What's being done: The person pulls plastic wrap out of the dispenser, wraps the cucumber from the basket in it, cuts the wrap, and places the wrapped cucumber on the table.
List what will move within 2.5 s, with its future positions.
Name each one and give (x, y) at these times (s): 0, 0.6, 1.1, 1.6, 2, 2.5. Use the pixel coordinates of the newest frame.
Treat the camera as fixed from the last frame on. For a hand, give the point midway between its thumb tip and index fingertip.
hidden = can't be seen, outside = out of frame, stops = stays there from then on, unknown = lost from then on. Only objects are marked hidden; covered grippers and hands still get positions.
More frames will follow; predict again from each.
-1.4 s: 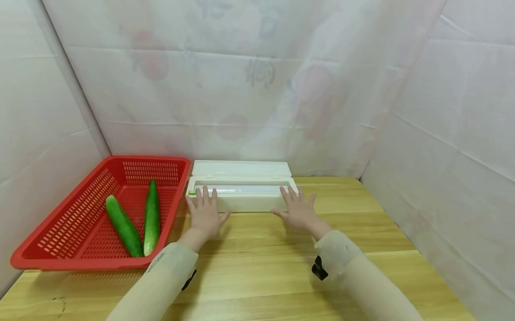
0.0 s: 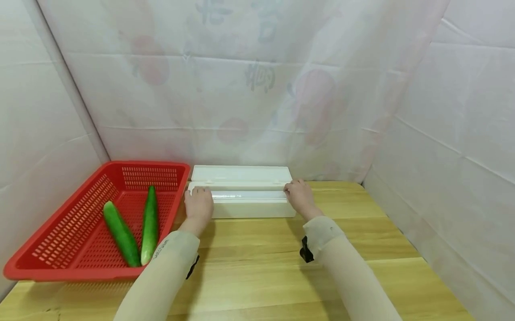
left hand: (213, 197) (215, 193) (216, 192) (222, 194) (232, 195) (232, 192)

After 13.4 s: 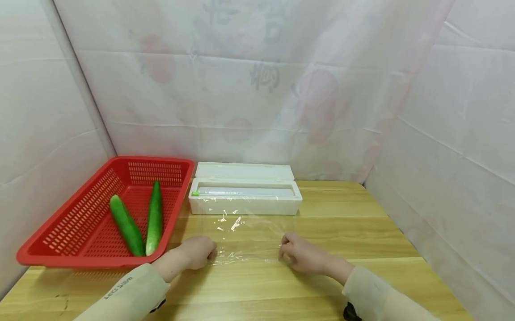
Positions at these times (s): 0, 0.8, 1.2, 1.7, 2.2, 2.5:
left hand: (211, 260) (235, 269) (236, 266) (235, 263) (243, 247) (238, 217)
right hand: (292, 263) (286, 273) stops

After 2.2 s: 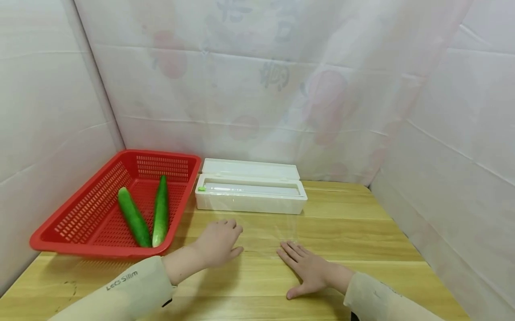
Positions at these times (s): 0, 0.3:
left hand: (247, 243) (243, 213)

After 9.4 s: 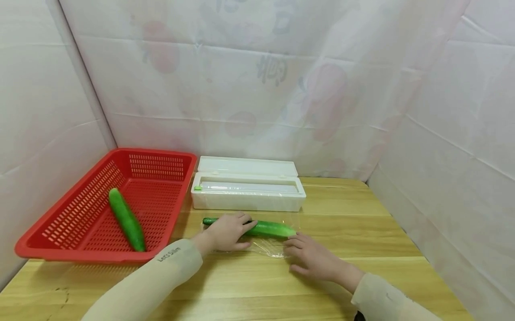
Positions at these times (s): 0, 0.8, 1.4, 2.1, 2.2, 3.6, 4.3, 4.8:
clear plastic wrap: (254, 239) (254, 237) (254, 235) (255, 226) (255, 226) (255, 223) (252, 223) (250, 222)
left hand: (262, 235) (263, 234) (264, 235) (262, 235) (261, 233) (258, 226) (252, 228) (228, 229)
right hand: (294, 263) (294, 259) (296, 257) (296, 236) (295, 235) (282, 243) (280, 226) (280, 226)

